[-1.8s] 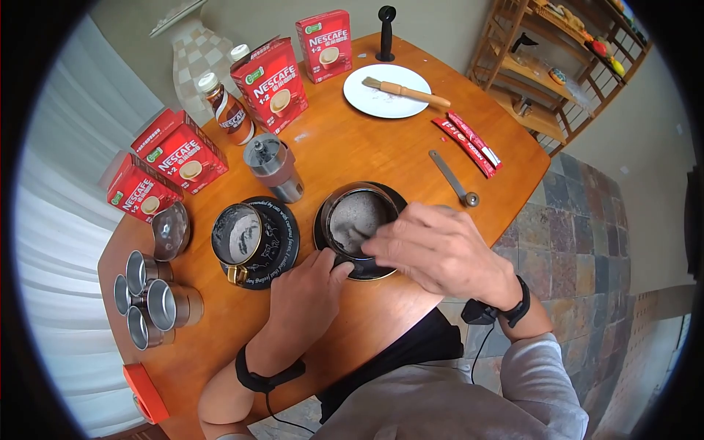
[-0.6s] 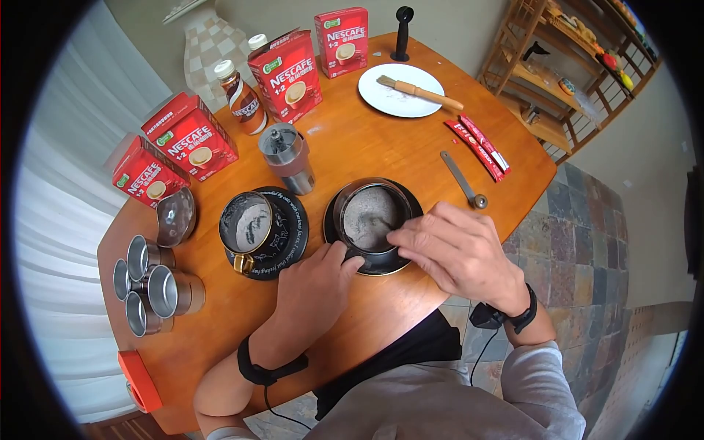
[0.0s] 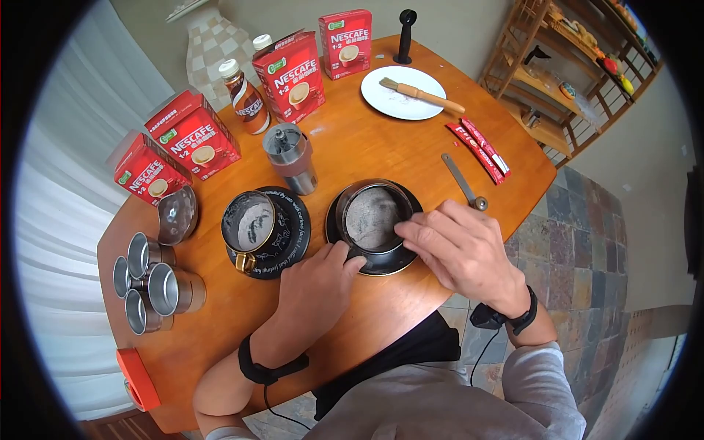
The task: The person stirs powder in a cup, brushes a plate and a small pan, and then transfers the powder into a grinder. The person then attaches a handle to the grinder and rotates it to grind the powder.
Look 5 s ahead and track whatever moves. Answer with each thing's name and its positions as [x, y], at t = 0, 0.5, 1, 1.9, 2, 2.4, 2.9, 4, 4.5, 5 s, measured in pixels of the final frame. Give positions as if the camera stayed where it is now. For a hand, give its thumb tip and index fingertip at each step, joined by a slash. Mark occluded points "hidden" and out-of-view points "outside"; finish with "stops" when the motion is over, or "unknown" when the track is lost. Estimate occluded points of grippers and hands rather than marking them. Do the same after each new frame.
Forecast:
plain black cup with black handle: [374, 219] [375, 219] [377, 222] [381, 223] [381, 223] [373, 219] [368, 216] [366, 212] [364, 213] [331, 230]
small spoon with black handle: [396, 218] [393, 228] [398, 218] [399, 227] [397, 233] [398, 231] [399, 215] [401, 199] [397, 181] [252, 213]
left hand: [357, 263]/[342, 262] [358, 264]/[343, 263] [366, 270]/[349, 269] [365, 271]/[348, 269] [364, 270]/[347, 269] [361, 264]/[344, 266] [358, 257]/[338, 266] [354, 249]/[337, 264] stops
right hand: [414, 246]/[411, 231] [415, 259]/[410, 243] [409, 257]/[406, 240] [418, 250]/[418, 240] [416, 251]/[417, 241] [417, 219]/[404, 224] [430, 195]/[411, 203] [436, 176]/[419, 183] [434, 155]/[415, 165] [265, 202]/[264, 201]

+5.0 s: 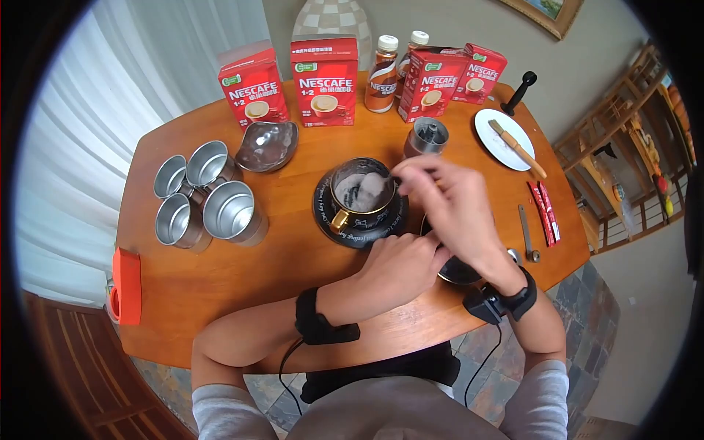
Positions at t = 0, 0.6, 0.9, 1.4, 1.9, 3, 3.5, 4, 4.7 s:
plain black cup with black handle: [430, 227] [452, 226] [463, 226] [466, 226] [465, 225] [449, 213] stops
small spoon with black handle: [389, 179] [386, 189] [475, 183] [498, 219] [490, 220] [468, 215] stops
left hand: [446, 250]/[429, 253] [441, 253]/[428, 251] [448, 252]/[425, 250] [447, 250]/[430, 264] [448, 249]/[428, 264] [411, 253]/[399, 249] [315, 199]/[303, 217] [322, 202]/[311, 227] [314, 229]/[313, 250]
right hand: [411, 176]/[405, 175] [407, 202]/[404, 191] [499, 196]/[488, 185] [512, 224]/[513, 219] [501, 227]/[495, 222] [482, 218]/[480, 208] stops

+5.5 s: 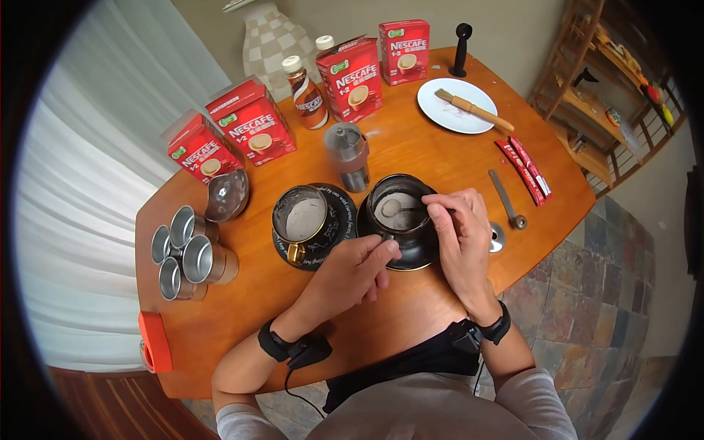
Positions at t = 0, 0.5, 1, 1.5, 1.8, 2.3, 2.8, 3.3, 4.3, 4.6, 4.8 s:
small spoon with black handle: [414, 209] [418, 204] [400, 216] [408, 213] [425, 210] [429, 212] [413, 209] [408, 233] [418, 230] [424, 220] [427, 217]
left hand: [391, 244]/[393, 263] [380, 243]/[376, 262] [383, 255]/[370, 260] [380, 254]/[373, 256] [380, 255]/[372, 260] stops
right hand: [430, 209]/[430, 201] [432, 214]/[435, 210] [420, 234]/[420, 225] [425, 229]/[425, 219] [440, 225]/[440, 217] [441, 227]/[440, 217] [427, 240]/[425, 228] [427, 260]/[423, 243] [438, 263]/[436, 248] [441, 259]/[439, 242] [442, 251]/[439, 230]

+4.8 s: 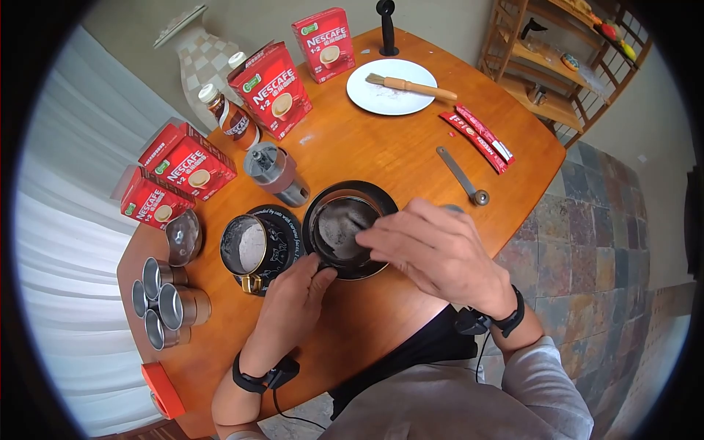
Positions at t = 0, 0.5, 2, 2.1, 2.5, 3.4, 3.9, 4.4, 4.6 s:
small spoon with black handle: [357, 227] [346, 223] [349, 246] [341, 227] [341, 230] [360, 236] [356, 248] [358, 248] [361, 225]

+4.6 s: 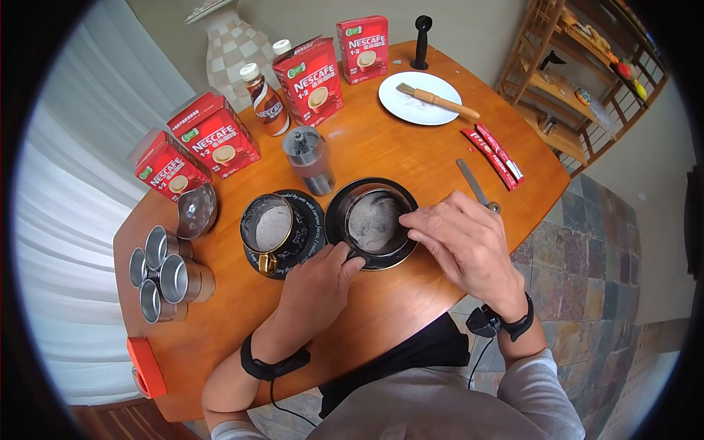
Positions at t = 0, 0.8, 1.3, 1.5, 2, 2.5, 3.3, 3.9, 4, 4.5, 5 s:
small spoon with black handle: [396, 213] [387, 218] [374, 236] [382, 218] [382, 243] [392, 216] [398, 219] [396, 225] [396, 226] [383, 224] [388, 214]
right hand: [414, 242]/[414, 229] [409, 246]/[404, 229] [402, 256]/[395, 241] [403, 248]/[398, 232] [406, 262]/[400, 249] [410, 244]/[407, 227] [411, 246]/[414, 235] [410, 259]/[410, 246] [409, 260]/[409, 246] [403, 250]/[401, 236] [402, 244]/[402, 231]

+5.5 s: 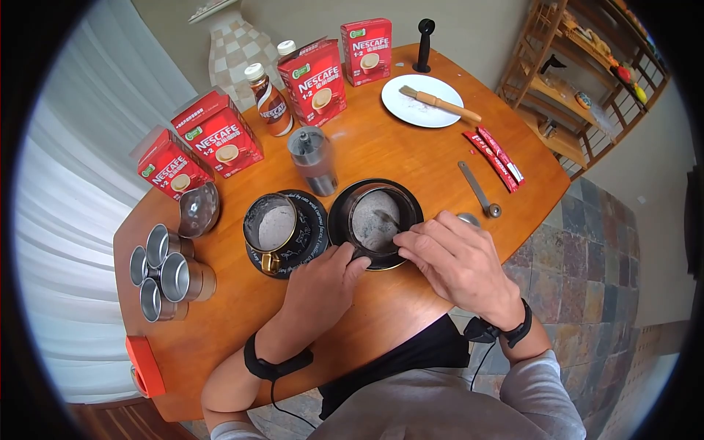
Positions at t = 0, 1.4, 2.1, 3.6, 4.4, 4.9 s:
small spoon with black handle: [389, 221] [388, 216] [377, 236] stops

